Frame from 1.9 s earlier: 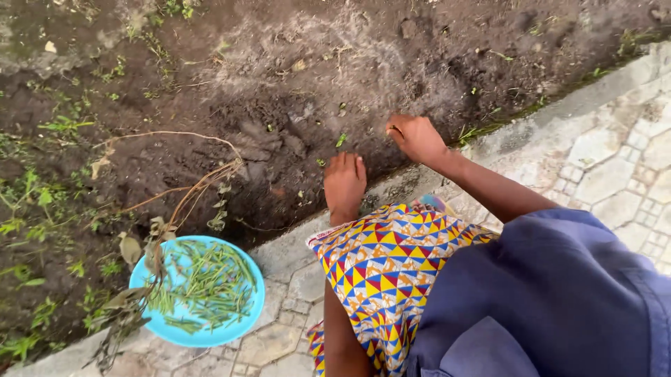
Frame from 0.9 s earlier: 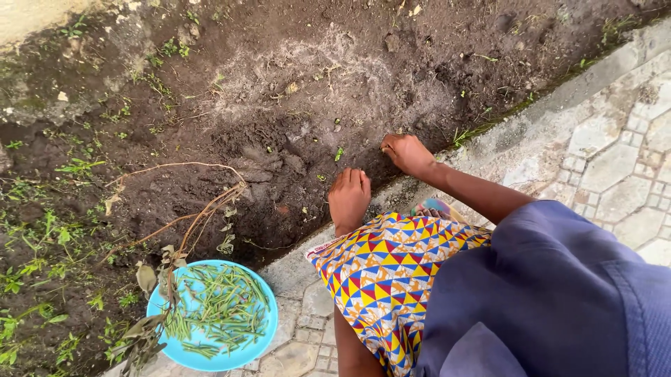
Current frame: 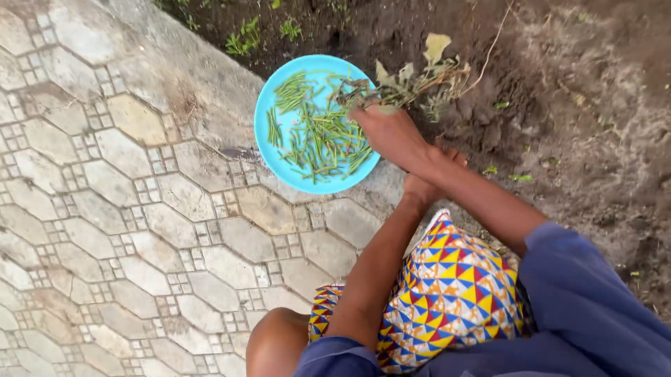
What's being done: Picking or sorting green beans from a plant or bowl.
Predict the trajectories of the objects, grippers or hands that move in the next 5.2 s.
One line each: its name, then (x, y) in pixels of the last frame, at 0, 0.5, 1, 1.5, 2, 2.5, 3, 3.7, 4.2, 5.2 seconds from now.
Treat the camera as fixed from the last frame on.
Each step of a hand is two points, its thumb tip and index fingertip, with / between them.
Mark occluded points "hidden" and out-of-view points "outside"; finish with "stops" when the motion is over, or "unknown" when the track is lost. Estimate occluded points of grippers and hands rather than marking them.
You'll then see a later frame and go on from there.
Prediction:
round turquoise plate: (318, 125) (318, 125) (318, 125) (318, 125) (318, 125) (318, 125) (318, 125) (318, 125) (327, 123) (293, 94)
green stem cutting: hidden hidden (379, 121) (491, 163) (588, 220) (587, 237) (570, 229) (606, 205) stops
left hand: (461, 177)/(458, 167) (462, 178)/(465, 157) (466, 173)/(464, 161) (456, 178)/(450, 171) (468, 185)/(457, 186) (527, 243)/(532, 228) (527, 235)/(529, 226) (504, 198)/(501, 192) (407, 167)/(406, 162) (403, 143)/(399, 148)
right hand: (367, 128)/(356, 120) (330, 134)/(334, 121) (375, 123)/(374, 120) (475, 164)/(469, 164) (575, 219)/(577, 215) (566, 244)/(569, 243) (552, 235)/(555, 230) (532, 167)/(541, 175) (403, 133)/(404, 128) (352, 99)/(353, 105)

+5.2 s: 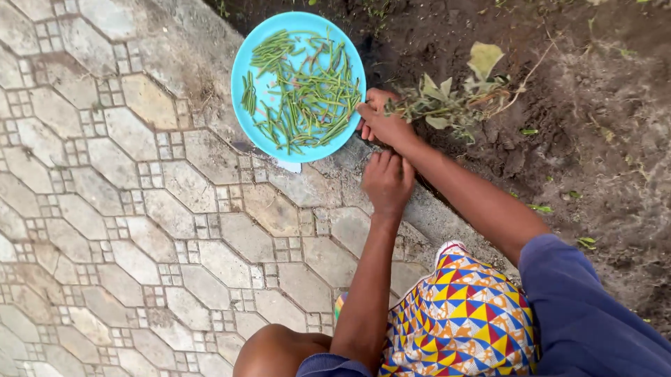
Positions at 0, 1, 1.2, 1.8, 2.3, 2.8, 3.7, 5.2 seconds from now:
green stem cutting: hidden hidden hidden (328, 58) (339, 59) (352, 78) hidden hidden
left hand: (404, 156)/(399, 160) (419, 143)/(403, 128) (413, 142)/(401, 130) (408, 144)/(400, 128) (410, 138)/(401, 126) (408, 134)/(403, 136) (410, 140)/(403, 143) (408, 148)/(406, 136)
right hand: (358, 103)/(358, 108) (341, 121)/(340, 121) (331, 113)/(332, 107) (330, 69)/(330, 68) (338, 65)/(336, 63) (365, 84)/(354, 77) (402, 108)/(396, 112) (426, 153)/(419, 137)

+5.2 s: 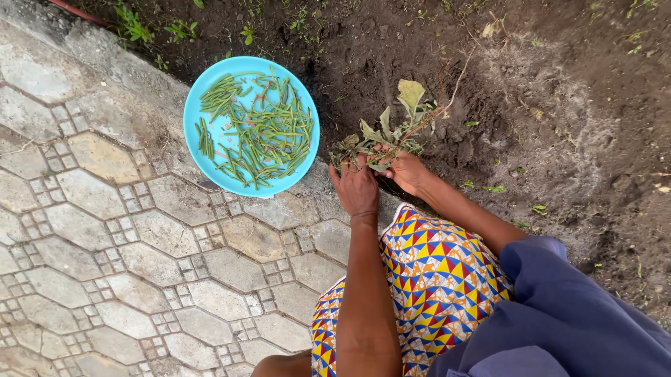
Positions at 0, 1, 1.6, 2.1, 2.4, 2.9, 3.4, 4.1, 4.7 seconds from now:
left hand: (368, 167)/(363, 156) (375, 171)/(372, 166) (371, 170)/(373, 161) (371, 169)/(371, 166) (371, 166)/(372, 170) (373, 166)/(374, 168) (372, 166)/(369, 164) (368, 166)/(364, 160) (368, 166)/(360, 159)
right hand: (386, 164)/(376, 150) (388, 170)/(382, 166) (382, 171)/(385, 168) (377, 161)/(377, 152) (376, 156)/(376, 157) (386, 148)/(383, 149) (411, 156)/(405, 138) (395, 144)/(387, 135) (390, 134)/(385, 130)

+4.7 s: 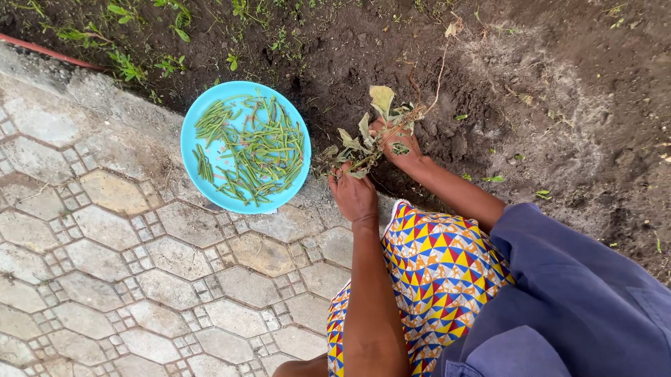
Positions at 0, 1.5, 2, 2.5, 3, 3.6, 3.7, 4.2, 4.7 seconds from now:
right hand: (380, 135)/(375, 131) (380, 169)/(379, 160) (369, 165)/(370, 161) (374, 169)/(371, 165) (370, 172)/(369, 166) (378, 143)/(378, 133) (370, 129)/(368, 119) (348, 109)/(351, 105) (352, 110)/(354, 109)

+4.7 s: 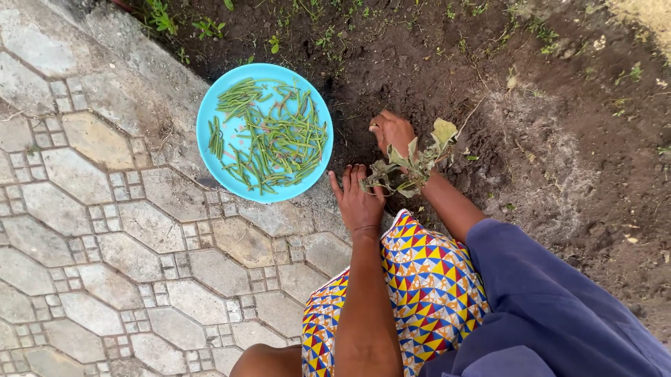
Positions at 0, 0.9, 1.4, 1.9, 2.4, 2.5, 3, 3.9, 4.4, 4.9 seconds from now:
green stem cutting: hidden hidden hidden hidden hidden hidden (452, 187) (421, 203) (410, 201) hidden
left hand: (374, 184)/(362, 165) (369, 181)/(361, 172) (368, 179)/(356, 164) (375, 178)/(359, 159) (382, 186)/(368, 168) (384, 190)/(373, 173) (384, 190)/(380, 181) (383, 188)/(376, 183) (381, 188)/(375, 184) (378, 178)/(362, 157)
right hand: (373, 126)/(374, 125) (382, 135)/(376, 125) (312, 130)/(308, 127) (297, 149)/(299, 143) (364, 192)/(363, 179) (389, 203)/(386, 192) (445, 192)/(449, 187) (417, 210)/(422, 201) (413, 205)/(411, 199) (330, 169)/(332, 164)

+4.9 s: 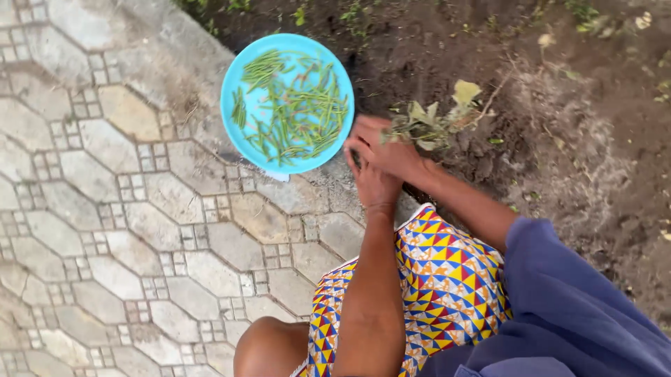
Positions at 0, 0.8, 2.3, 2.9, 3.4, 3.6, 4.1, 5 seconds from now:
left hand: (399, 159)/(384, 138) (387, 155)/(375, 141) (411, 165)/(408, 156) (407, 160)/(398, 156) (399, 158)/(391, 155) (389, 155)/(379, 148) (385, 151)/(368, 130) (378, 149)/(366, 132)
right hand: (351, 146)/(353, 141) (318, 117)/(317, 108) (448, 191)/(450, 188) (455, 187)/(459, 186) (448, 188)/(450, 186) (446, 186)/(448, 176) (321, 100)/(322, 95) (291, 89)/(300, 77)

